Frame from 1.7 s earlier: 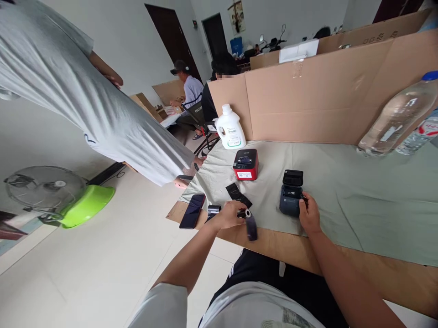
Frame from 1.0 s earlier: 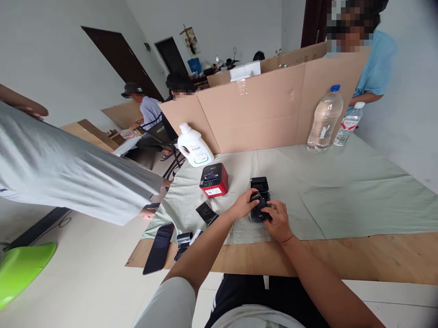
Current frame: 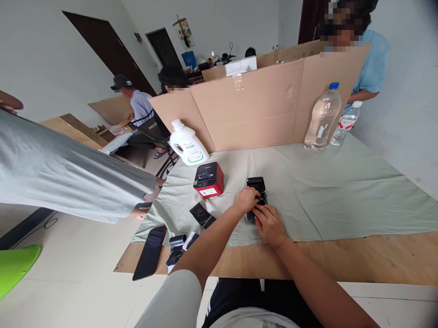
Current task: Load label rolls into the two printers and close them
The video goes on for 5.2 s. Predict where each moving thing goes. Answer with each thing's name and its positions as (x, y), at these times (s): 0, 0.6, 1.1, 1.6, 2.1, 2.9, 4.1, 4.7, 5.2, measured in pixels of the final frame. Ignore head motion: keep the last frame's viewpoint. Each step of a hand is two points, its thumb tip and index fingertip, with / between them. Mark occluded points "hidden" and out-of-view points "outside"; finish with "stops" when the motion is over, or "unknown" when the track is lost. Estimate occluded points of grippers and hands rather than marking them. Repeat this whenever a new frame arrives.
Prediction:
small black label printer: (257, 200) (256, 201) (258, 205) (256, 205) (256, 207) (298, 162) (321, 167) stops
red and black label printer: (209, 179) (209, 179) (209, 179) (209, 179) (209, 179) (209, 179) hidden (265, 200) (263, 200)
left hand: (257, 200)/(261, 198) (247, 187)/(254, 184) (254, 202)/(257, 193) (251, 224)/(256, 205) (251, 224)/(252, 202) (255, 227)/(247, 210) unknown
right hand: (257, 216)/(251, 209) (257, 217)/(253, 212) (257, 217)/(253, 213) (256, 217)/(255, 210) (254, 220)/(257, 205) (292, 172)/(309, 157) unknown

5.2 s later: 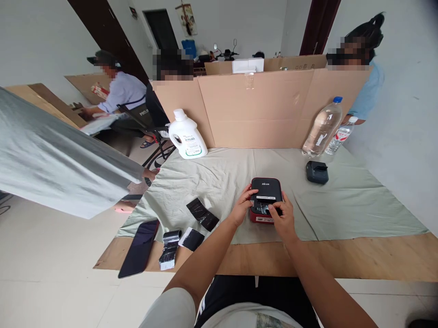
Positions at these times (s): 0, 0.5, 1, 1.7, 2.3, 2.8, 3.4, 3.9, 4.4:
black label roll: hidden hidden (266, 197) (264, 199) (188, 213) (173, 227) (173, 215) stops
black label roll with wide strip: (203, 213) (203, 213) (203, 213) (203, 213) (203, 213) (203, 213) (242, 218) (266, 208) (261, 202)
left hand: (252, 203)/(258, 191) (252, 205)/(258, 189) (255, 193)/(255, 181) (266, 200)/(266, 196) (188, 207)/(193, 200) (186, 208)/(190, 199) (244, 209)/(249, 204) (266, 200)/(268, 193) (267, 199)/(266, 193)
right hand: (272, 205)/(271, 208) (273, 209)/(283, 197) (276, 213)/(282, 197) (279, 211)/(280, 197) (279, 210)/(280, 197) (279, 210)/(280, 197) (270, 211)/(279, 197) (269, 218)/(268, 211) (269, 215)/(267, 207)

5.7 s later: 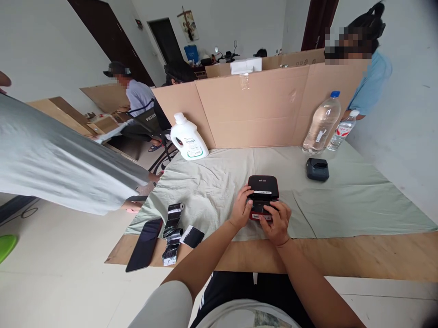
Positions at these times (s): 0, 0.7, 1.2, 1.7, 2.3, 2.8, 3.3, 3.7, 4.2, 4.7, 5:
small black label printer: (317, 169) (317, 169) (317, 169) (317, 169) (310, 168) (262, 199) stops
red and black label printer: (263, 197) (263, 196) (221, 170) (211, 173) stops
left hand: (251, 201)/(255, 192) (250, 203)/(248, 190) (209, 171)/(209, 165) (200, 177)/(192, 175) (265, 223)/(265, 206) (255, 214)/(254, 200) (251, 208)/(252, 198) (249, 207)/(253, 197) (250, 198)/(251, 198) (253, 198)/(251, 198) (253, 198)/(252, 193)
right hand: (261, 214)/(265, 206) (261, 214)/(279, 197) (217, 183)/(225, 166) (235, 185)/(237, 175) (304, 173)/(323, 163) (257, 205)/(268, 194) (259, 209)/(263, 201) (261, 208)/(262, 202) (264, 203)/(264, 200) (263, 204)/(264, 192) (264, 204)/(269, 192)

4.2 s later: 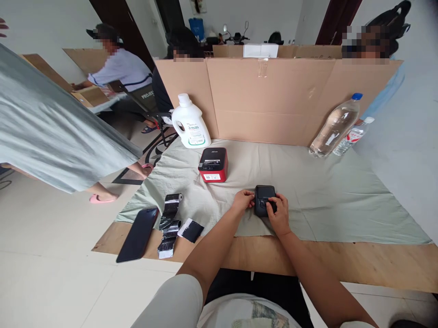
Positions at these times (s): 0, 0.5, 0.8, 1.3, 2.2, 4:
left hand: (253, 196)/(254, 195) (256, 196)/(254, 195) (256, 196)/(255, 191) (262, 201)/(272, 187) (253, 195)/(255, 186) unknown
right hand: (269, 203)/(269, 199) (268, 203)/(270, 191) (269, 203)/(275, 191) (268, 202)/(276, 192) (269, 195)/(268, 184) (278, 198)/(273, 189)

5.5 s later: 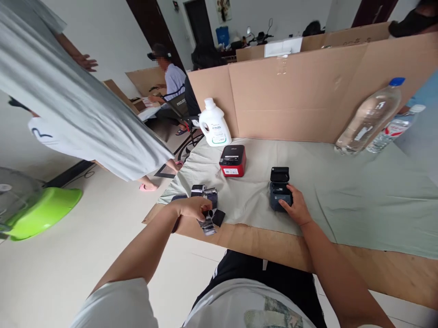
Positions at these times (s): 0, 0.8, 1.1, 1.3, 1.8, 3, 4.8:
small black label printer: (280, 192) (280, 192) (280, 192) (280, 192) (281, 192) (279, 192) (349, 171)
red and black label printer: (233, 160) (233, 160) (233, 160) (233, 160) (233, 160) (233, 160) (247, 162)
black label roll with white-tipped strip: (208, 220) (282, 191) (283, 191) (283, 190) (282, 189) hidden hidden
left hand: (202, 220)/(208, 215) (282, 190)/(282, 185) (283, 189)/(283, 186) (283, 186)/(283, 184) (275, 177)/(279, 173) (269, 193)/(271, 182) unknown
right hand: (280, 200)/(286, 185) (288, 199)/(282, 194) (290, 199)/(283, 194) (290, 199)/(284, 194) (288, 201)/(285, 196) (273, 201)/(285, 187) (254, 171)/(254, 161)

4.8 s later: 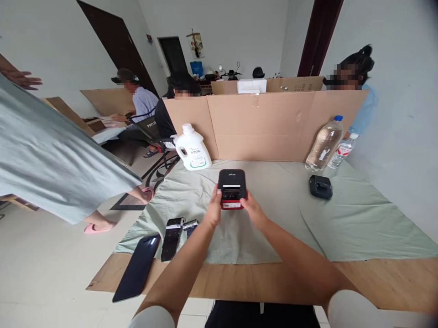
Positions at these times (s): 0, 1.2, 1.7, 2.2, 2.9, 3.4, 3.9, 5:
red and black label printer: (232, 189) (273, 219) (273, 218) (273, 218) (274, 218) (274, 218) (274, 218) (272, 214)
black label roll: (172, 236) (172, 236) (172, 236) (172, 236) hidden hidden (170, 243) (267, 216)
black label roll with wide strip: hidden hidden (272, 219) (272, 220) (221, 222) (198, 221) stops
right hand: (241, 198)/(239, 187) (281, 229)/(294, 215) (282, 232)/(290, 217) (295, 231)/(290, 218) (299, 229)/(290, 218) (298, 229)/(290, 218) (297, 228)/(289, 218) (283, 234)/(277, 233)

